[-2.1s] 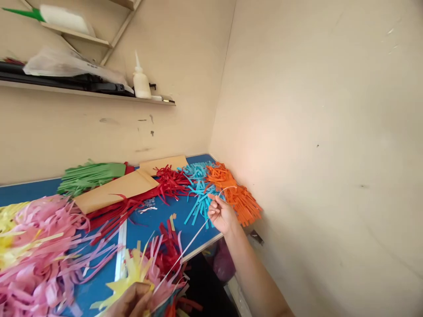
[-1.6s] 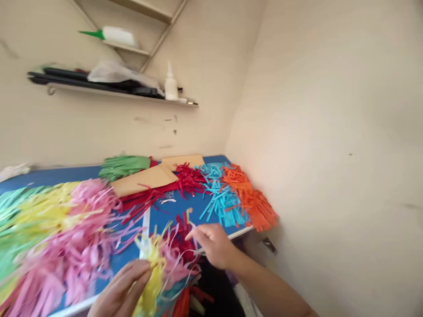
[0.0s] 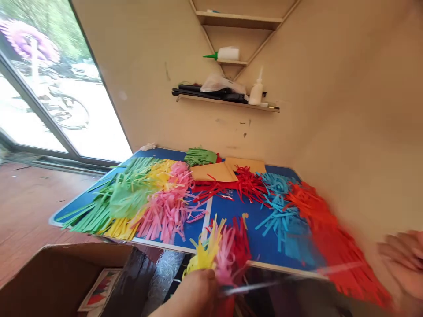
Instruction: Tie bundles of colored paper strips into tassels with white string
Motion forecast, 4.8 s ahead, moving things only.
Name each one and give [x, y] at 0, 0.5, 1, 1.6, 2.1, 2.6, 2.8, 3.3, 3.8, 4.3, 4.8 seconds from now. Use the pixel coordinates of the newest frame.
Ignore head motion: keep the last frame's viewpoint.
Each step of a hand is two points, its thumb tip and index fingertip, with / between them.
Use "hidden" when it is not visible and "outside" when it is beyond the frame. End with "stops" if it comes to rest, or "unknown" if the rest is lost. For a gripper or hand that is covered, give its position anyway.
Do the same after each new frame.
light green fringed paper tassel: [127, 203] [125, 203] [225, 197] [231, 207] [227, 209] [227, 209] [232, 203] [234, 209] [234, 210] [233, 209] [236, 206]
yellow paper tassel: [206, 254] [213, 224] stops
left hand: [231, 297]/[223, 305] [118, 190]/[110, 202] [219, 210]/[221, 209] [212, 212]/[216, 208] [215, 204]/[212, 206] [213, 209]/[200, 209] [239, 220]/[235, 220] [230, 226]/[231, 218] [225, 210]/[220, 213] [224, 204]/[219, 209] [226, 207]/[227, 210]

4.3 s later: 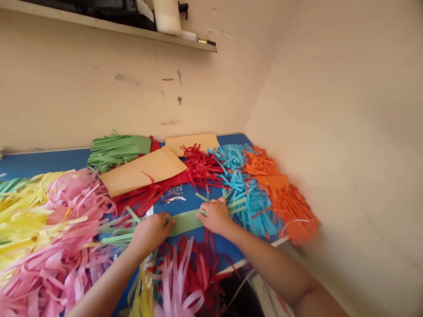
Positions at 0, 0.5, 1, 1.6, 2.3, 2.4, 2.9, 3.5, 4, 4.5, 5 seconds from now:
light green fringed paper tassel: [186, 222] [187, 220] [183, 218] stops
left hand: [172, 218]/[168, 225] [174, 223]/[178, 224] [168, 226]/[174, 224] [175, 215]/[169, 222] [178, 220]/[178, 219] [175, 216]/[176, 219] [163, 228]/[170, 226] [168, 220]/[163, 226] [178, 217]/[177, 220] [165, 227]/[175, 224] [169, 221]/[167, 223]
right hand: [196, 215]/[200, 214] [196, 215]/[195, 217] [197, 223]/[194, 217] [197, 209]/[202, 211] [188, 211]/[191, 213] [186, 214]/[189, 212] [198, 210]/[200, 210] [198, 207]/[201, 205] [190, 210]/[193, 211] [193, 212]/[192, 215] [196, 211]/[198, 210]

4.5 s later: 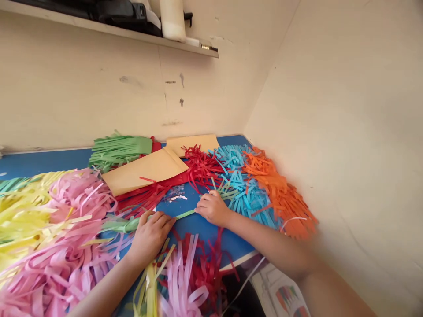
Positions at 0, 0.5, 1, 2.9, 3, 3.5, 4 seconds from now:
light green fringed paper tassel: [186, 214] [186, 215] [190, 212] [129, 301] [135, 302] [198, 301] outside
left hand: [169, 225]/[178, 222] [172, 219]/[170, 221] [171, 221]/[184, 216] [114, 277]/[117, 271] [127, 273]/[132, 268] [202, 313]/[204, 294] outside
right hand: [195, 210]/[194, 213] [198, 209]/[200, 208] [199, 208]/[196, 210] [180, 198]/[178, 200] [181, 203]/[180, 205] [207, 288]/[203, 295] outside

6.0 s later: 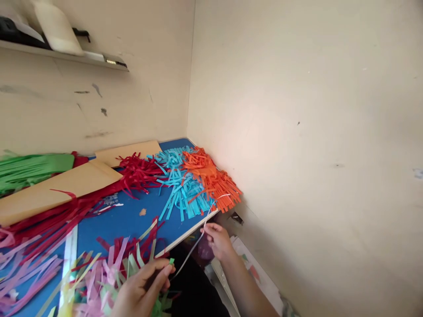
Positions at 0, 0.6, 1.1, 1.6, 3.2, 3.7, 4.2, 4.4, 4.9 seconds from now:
light green fringed paper tassel: hidden [160, 309] outside outside hidden hidden outside hidden outside
yellow paper tassel: [69, 291] [69, 291] [69, 291] [69, 291] hidden [14, 304] [8, 300] [9, 305] [29, 301]
bunch of multicolored paper tassels: [116, 277] [116, 277] [116, 277] [116, 277] hidden outside outside outside outside
white string: [197, 242] [195, 245] [136, 284] [135, 313] hidden outside outside outside outside
right hand: [203, 223]/[204, 227] [220, 208]/[223, 210] [143, 283]/[143, 295] [134, 299]/[134, 296] unknown

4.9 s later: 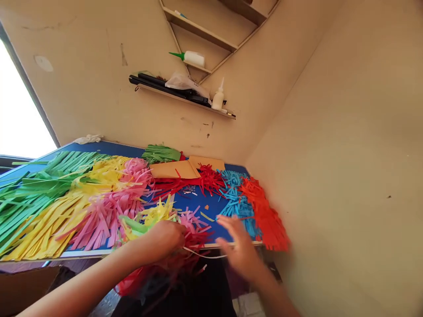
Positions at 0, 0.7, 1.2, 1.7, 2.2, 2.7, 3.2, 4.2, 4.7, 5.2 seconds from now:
light green fringed paper tassel: [135, 227] [160, 210] [170, 233] [231, 208] [248, 236] [243, 225] [247, 211] hidden hidden [147, 246]
yellow paper tassel: [157, 214] [142, 216] [152, 246] [213, 205] [208, 256] [210, 248] [218, 230] hidden hidden [135, 254]
bunch of multicolored paper tassels: [164, 251] [152, 249] [125, 284] [198, 240] [206, 249] [206, 243] [212, 226] [181, 255] [153, 273] [108, 302]
white string: [205, 256] [177, 221] [186, 238] [230, 214] [240, 225] [242, 212] [247, 201] hidden hidden hidden
left hand: [179, 243]/[175, 250] [133, 276]/[140, 276] unknown
right hand: [221, 233]/[218, 218] [171, 219]/[180, 224] [184, 239]/[184, 228] [234, 221]/[232, 226] [238, 220]/[239, 226] [247, 213]/[242, 220] [249, 205]/[244, 208] unknown

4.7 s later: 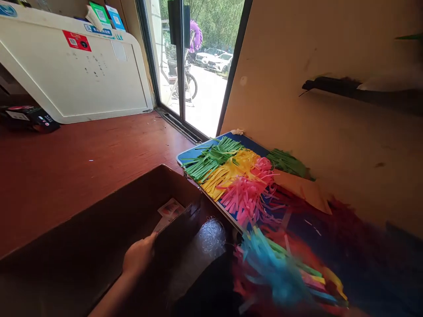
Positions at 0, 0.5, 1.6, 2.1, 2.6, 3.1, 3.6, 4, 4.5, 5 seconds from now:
light green fringed paper tassel: hidden [307, 262] [338, 280] [297, 246] [268, 223] [348, 263] [325, 305] outside outside outside
yellow paper tassel: hidden [287, 253] hidden hidden [252, 216] [318, 237] [374, 288] [393, 307] outside outside
bunch of multicolored paper tassels: [287, 282] [261, 269] [318, 306] [277, 259] [250, 228] [310, 254] [348, 315] outside outside outside
white string: hidden hidden [328, 292] [348, 306] outside hidden hidden hidden hidden hidden
loose yellow paper strips: hidden hidden hidden [287, 199] [287, 199] [287, 199] [287, 199] [301, 216] [293, 193] [365, 225]
left hand: [150, 244]/[158, 236] [239, 270]/[245, 241] [325, 296]/[319, 305] unknown

